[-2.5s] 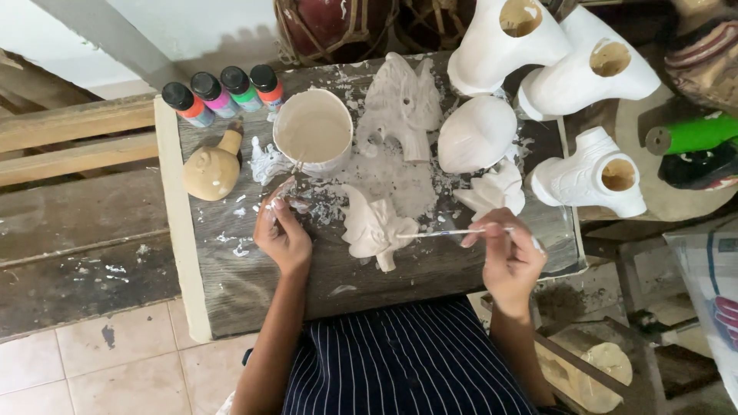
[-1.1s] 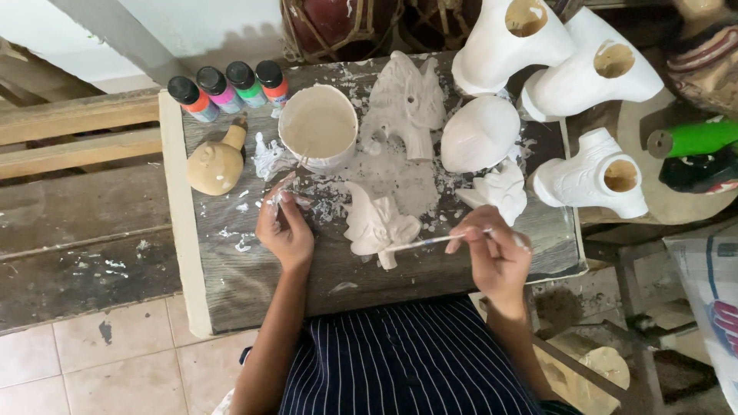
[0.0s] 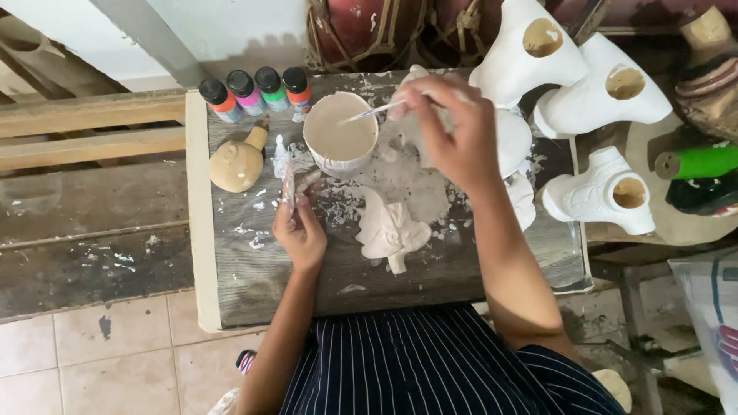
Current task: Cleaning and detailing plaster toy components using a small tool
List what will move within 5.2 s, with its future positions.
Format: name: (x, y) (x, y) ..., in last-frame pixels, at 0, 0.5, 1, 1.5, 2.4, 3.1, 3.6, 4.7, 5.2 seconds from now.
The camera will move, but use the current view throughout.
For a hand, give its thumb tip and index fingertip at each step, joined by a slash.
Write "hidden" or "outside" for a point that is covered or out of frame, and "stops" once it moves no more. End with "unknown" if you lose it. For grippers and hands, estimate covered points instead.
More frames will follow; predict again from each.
thin paintbrush: (384, 107) (462, 207) (448, 248) (448, 255) (445, 259) (451, 249) (453, 254) (450, 259) (446, 260)
left hand: (300, 200)/(308, 203) (306, 202)/(308, 197) (301, 204)/(292, 182) (303, 200)/(293, 179) (301, 199)/(294, 178) (303, 198)/(293, 176) (302, 200)/(294, 179) (303, 201)/(296, 183) (303, 196)/(299, 174)
right hand: (411, 93)/(398, 100) (526, 203)/(513, 205) (477, 240)/(469, 244) (470, 242)/(461, 249) (456, 250)/(448, 254) (478, 240)/(469, 249) (477, 244)/(466, 251) (469, 249)/(459, 255) (458, 251)/(450, 256)

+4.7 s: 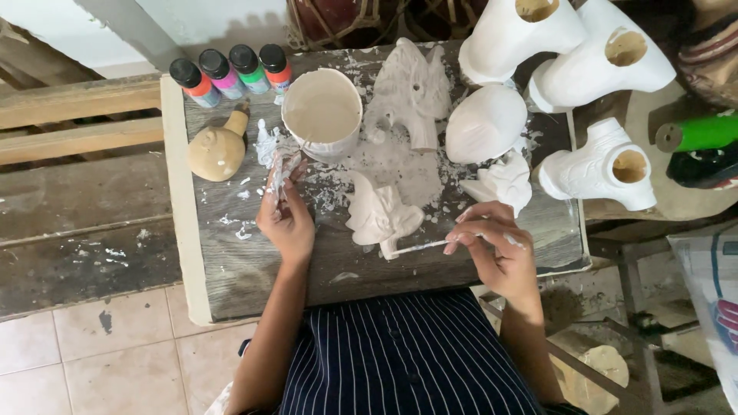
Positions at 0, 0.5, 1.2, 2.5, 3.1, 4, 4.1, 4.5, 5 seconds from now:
thin paintbrush: (439, 243) (435, 244) (437, 236) (436, 247) (427, 248) (443, 246) (448, 250) (465, 201) (378, 101)
right hand: (459, 233)/(449, 239) (447, 234)/(439, 240) (460, 229)/(447, 234) (451, 235)/(440, 244) (435, 240)/(429, 246) (465, 238)/(452, 246) (466, 238)/(455, 248) (525, 212)/(505, 215) (417, 111)/(404, 91)

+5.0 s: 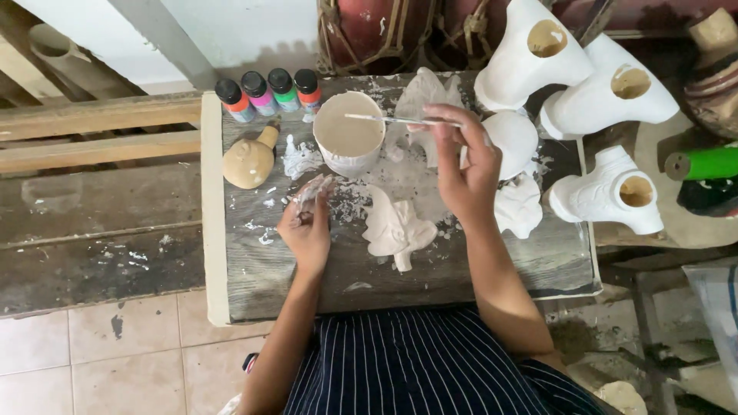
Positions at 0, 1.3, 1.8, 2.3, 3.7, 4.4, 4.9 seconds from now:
thin paintbrush: (402, 120) (335, 134) stops
small ornate plaster puppet head: (397, 228) (400, 225) (396, 228) (390, 228) (404, 229) (411, 226) (414, 228)
left hand: (323, 190)/(317, 179) (349, 225)/(342, 220) (398, 285)/(353, 200) (391, 288)/(358, 191) (399, 292)/(363, 188) (405, 282)/(397, 191) (400, 284)/(409, 182)
right hand: (439, 129)/(428, 111) (431, 250)/(407, 182) (418, 259)/(411, 176) (401, 255)/(414, 183) (399, 264)/(413, 194) (412, 262)/(418, 202) (414, 265)/(422, 202)

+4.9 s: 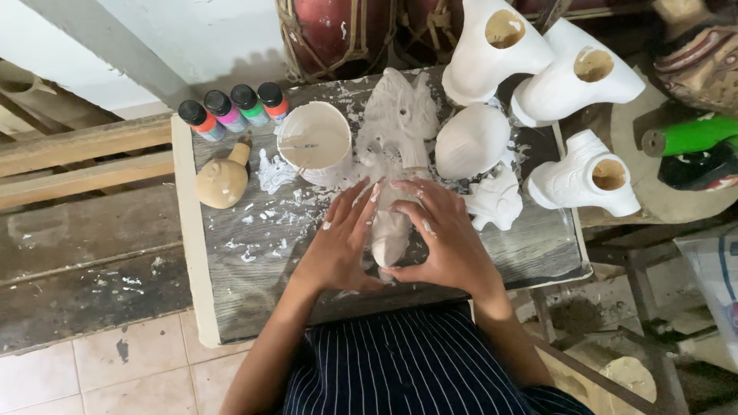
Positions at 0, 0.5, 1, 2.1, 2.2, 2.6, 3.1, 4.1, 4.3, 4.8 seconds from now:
small ornate plaster puppet head: (390, 233) (384, 233) (370, 230) (379, 226) (378, 226) (382, 222) (383, 214) (389, 217) (393, 217) (381, 215)
left hand: (380, 291)/(377, 189) (378, 292)/(366, 188) (376, 293)/(345, 190) (383, 278)/(312, 207) (383, 276)/(313, 211) (389, 274)/(340, 213) (364, 257)/(319, 210) (377, 216)/(385, 211) (372, 213)/(381, 199) (386, 235)/(384, 192)
right hand: (390, 272)/(390, 209) (391, 271)/(401, 190) (405, 178)/(379, 174) (412, 175)/(387, 180) (411, 173)/(383, 176) (420, 174)/(391, 180) (456, 195)/(438, 194) (439, 196)/(431, 183) (428, 200)/(429, 180) (394, 211)/(394, 192)

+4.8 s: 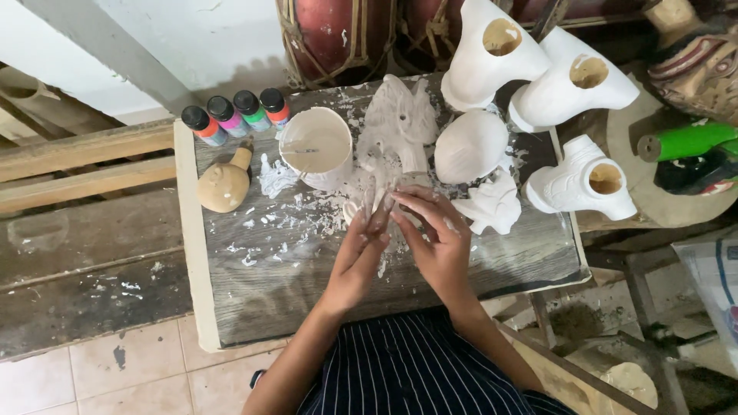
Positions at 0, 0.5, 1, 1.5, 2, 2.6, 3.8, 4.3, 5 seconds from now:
thin paintbrush: (301, 151) (301, 151) (301, 151) (301, 151) hidden hidden (449, 198) (455, 212) (451, 212)
left hand: (385, 237)/(384, 194) (397, 251)/(379, 195) (395, 250)/(364, 211) (339, 222)/(340, 217) (336, 221)/(324, 221) (314, 214)/(322, 207) (318, 221)/(324, 223) stops
right hand: (393, 212)/(394, 193) (400, 215)/(401, 204) (394, 216)/(394, 201) (368, 174)/(374, 171) (314, 146)/(312, 146) (329, 121)/(319, 111) (473, 197)/(468, 198) (476, 211)/(471, 212) (471, 212)/(466, 212)

